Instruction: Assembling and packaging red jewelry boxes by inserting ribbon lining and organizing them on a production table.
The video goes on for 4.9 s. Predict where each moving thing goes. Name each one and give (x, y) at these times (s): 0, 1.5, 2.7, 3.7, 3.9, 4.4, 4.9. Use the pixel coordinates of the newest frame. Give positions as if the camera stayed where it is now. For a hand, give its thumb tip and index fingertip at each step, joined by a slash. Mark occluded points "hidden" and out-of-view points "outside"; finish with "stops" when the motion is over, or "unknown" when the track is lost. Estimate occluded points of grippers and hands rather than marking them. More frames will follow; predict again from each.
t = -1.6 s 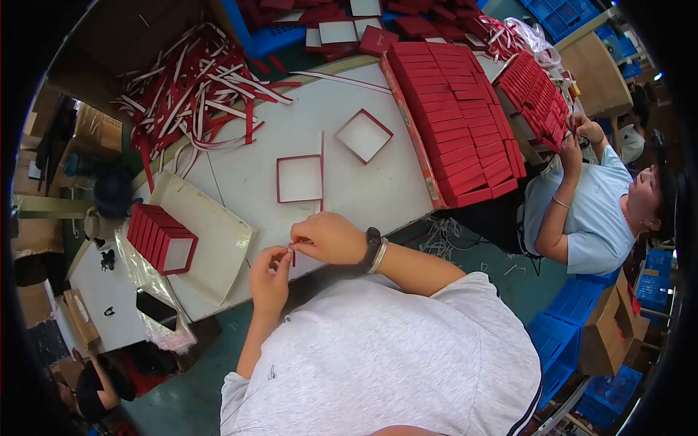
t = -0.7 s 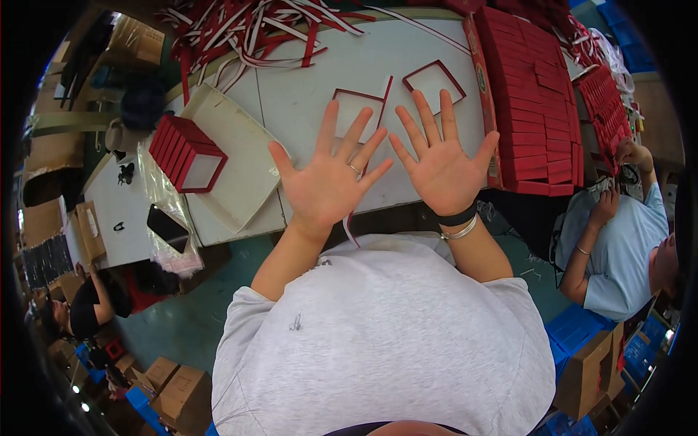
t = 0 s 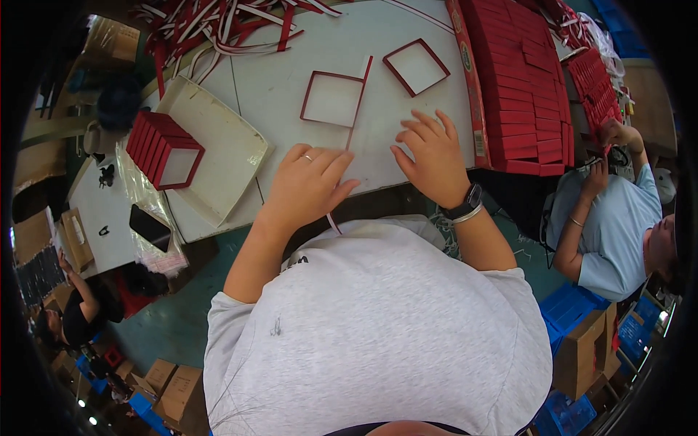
left hand: (352, 191)/(349, 165) (304, 179)/(346, 216) (263, 101)/(319, 65) (359, 171)/(363, 141) (364, 197)/(353, 198) (409, 226)/(407, 220) (351, 210)/(340, 203)
right hand: (398, 152)/(397, 128) (334, 142)/(295, 164) (528, 143)/(490, 93) (402, 131)/(400, 114) (384, 134)/(388, 131) (317, 162)/(323, 159) (368, 142)/(361, 138)

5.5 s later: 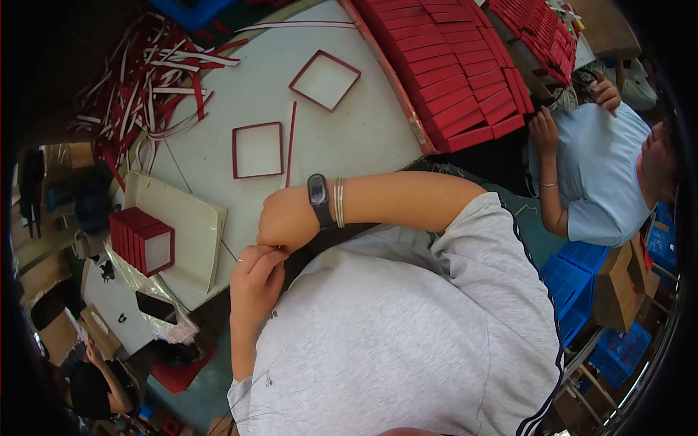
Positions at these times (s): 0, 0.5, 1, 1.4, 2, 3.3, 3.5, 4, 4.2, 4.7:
red ribbon strip: (288, 180) (305, 169) (286, 179) (287, 174) (303, 172) (283, 222) (252, 224) (244, 245) (339, 269) (423, 283)
white ribbon backing strip: hidden hidden hidden hidden hidden (304, 209) (359, 196) (448, 265) hidden hidden
left hand: (278, 260)/(280, 253) (242, 256)/(238, 249) (262, 234)/(264, 226) (262, 233)/(259, 228) (273, 235)/(272, 233) (242, 239)/(250, 236) (180, 251)/(181, 240) (152, 285)/(158, 275) (280, 292)/(300, 279) (365, 316)/(393, 303)
right hand: (283, 251)/(279, 238) (285, 253)/(287, 235) (277, 226)/(283, 223) (272, 232)/(260, 227) (289, 225)/(287, 221) (322, 202)/(323, 197) (405, 188)/(402, 190) (473, 260)/(475, 257) (441, 228)/(437, 222) (367, 279)/(345, 289)

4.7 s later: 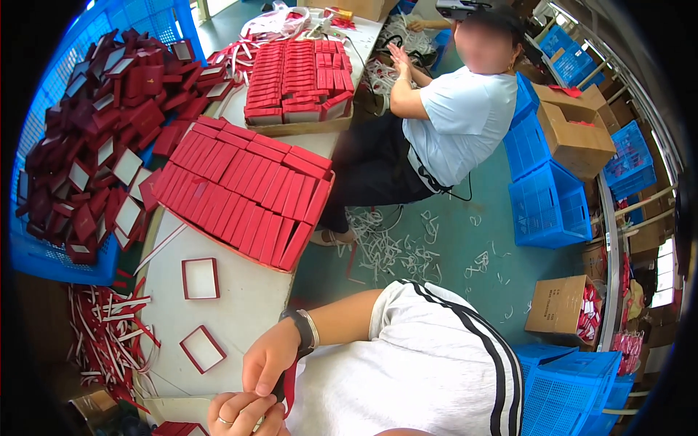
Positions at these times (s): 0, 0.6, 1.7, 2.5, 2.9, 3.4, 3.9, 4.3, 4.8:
red jewelry box lid: (203, 349) (203, 349) (201, 351) (210, 382) (229, 390) (245, 389) (241, 390) (203, 379) (205, 382)
red ribbon strip: (290, 387) (273, 427) (268, 363) (240, 354) (230, 370) (243, 376) (229, 374) (236, 386) (223, 387)
left hand: (278, 419)/(280, 407) outside/(256, 424) (226, 359)/(214, 354) (205, 416)/(197, 399) (257, 425)/(232, 388) (261, 419)/(244, 383) (257, 424)/(239, 390) (217, 398)/(203, 382) (218, 397)/(206, 380)
right hand: (263, 400)/(271, 409) (276, 426)/(291, 432) (276, 362)/(274, 363) (251, 362)/(245, 360) (235, 366)/(237, 370) (252, 376)/(252, 378) (242, 374)/(243, 375) (244, 380)/(247, 377) (231, 387)/(238, 382)

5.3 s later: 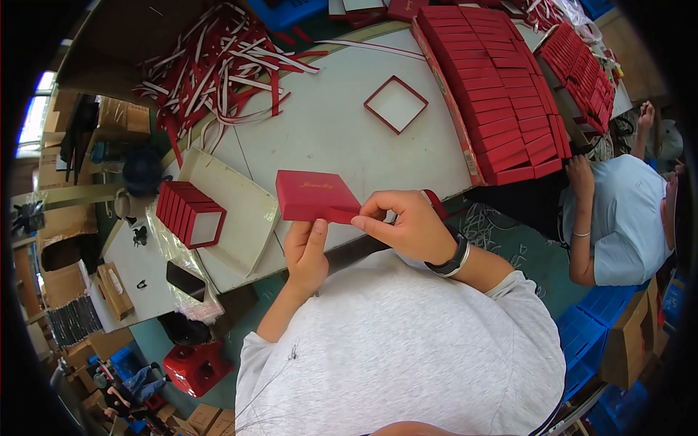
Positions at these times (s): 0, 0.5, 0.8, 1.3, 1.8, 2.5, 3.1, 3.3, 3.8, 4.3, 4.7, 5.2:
red jewelry box lid: (316, 195) (315, 201) (309, 193) (263, 198) (290, 200) (287, 210) (314, 182) (309, 184) (311, 179) (335, 209) (347, 228) (296, 155)
red ribbon strip: (347, 217) (352, 216) (349, 215) (329, 202) (332, 198) (310, 221) (348, 189) (341, 187) (348, 184) (372, 219) (401, 244) (401, 196)
left hand: (318, 224)/(322, 199) (346, 229)/(337, 208) (330, 216)/(323, 203) (263, 205)/(264, 192) (262, 215)/(270, 193) (248, 216)/(269, 206) (260, 198)/(287, 182) (260, 203)/(285, 188) (285, 211)/(267, 182) (350, 250)/(333, 187) (374, 261)/(339, 211) (327, 194)/(294, 141)
right hand: (358, 223)/(361, 223) (360, 224)/(366, 223) (358, 224)/(368, 222) (371, 202)/(378, 207) (355, 186)/(358, 193) (340, 218)/(342, 222) (347, 218)/(350, 214) (340, 221)/(343, 214) (342, 221)/(343, 213) (376, 254)/(377, 250) (409, 263)/(404, 260) (431, 205)/(433, 173)

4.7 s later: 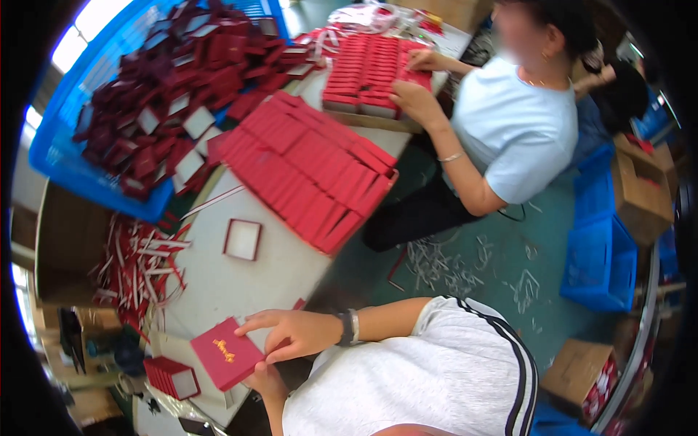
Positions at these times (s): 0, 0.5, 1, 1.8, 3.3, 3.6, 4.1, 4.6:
red jewelry box lid: (227, 353) (183, 321) (157, 363) (232, 335) (200, 351) (196, 353) (200, 354) (216, 344)
red ribbon strip: (275, 347) (256, 315) (202, 341) (254, 358) (235, 350) (238, 353) (236, 353) (241, 335)
left hand: (257, 366)/(234, 341) (204, 338)/(185, 311) (179, 381)/(151, 346) (236, 356)/(217, 327) (207, 360)/(200, 339) (204, 364)/(195, 340) (195, 375)/(193, 339) (198, 366)/(211, 328)
right hand: (273, 359)/(277, 357) (276, 310)/(263, 288) (223, 243)/(224, 237) (282, 303)/(280, 296) (258, 353)/(250, 336) (263, 349)/(265, 344) (262, 336)/(266, 332) (255, 316)/(257, 311)

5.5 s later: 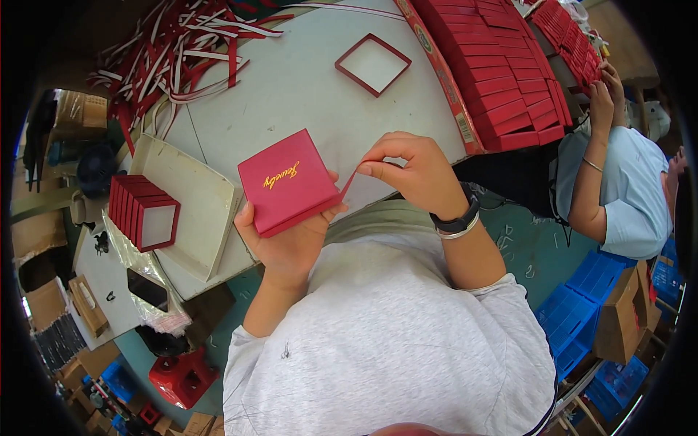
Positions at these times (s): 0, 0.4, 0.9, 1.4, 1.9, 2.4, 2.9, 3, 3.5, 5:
red jewelry box lid: (289, 182) (304, 192) (303, 207) (299, 175) (289, 173) (431, 141) (442, 140) (444, 142) (436, 144) (330, 173)
red ribbon strip: (345, 190) (353, 205) (351, 210) hidden hidden hidden (466, 202) (468, 204) (464, 206) hidden
left hand: (240, 200)/(294, 155) (250, 208)/(315, 166) (238, 185)/(291, 180) (251, 201)/(258, 156) (233, 236)/(242, 147) (216, 145)/(272, 82) (251, 103)/(340, 49) unknown
right hand: (364, 169)/(366, 164) (364, 195)/(363, 189) (357, 220)/(355, 212) (337, 206)/(333, 197) (333, 199)/(332, 192) (452, 170)/(445, 164) (457, 172)/(446, 164) (460, 173)/(449, 166) (454, 175)/(442, 169) (374, 210)/(370, 196)

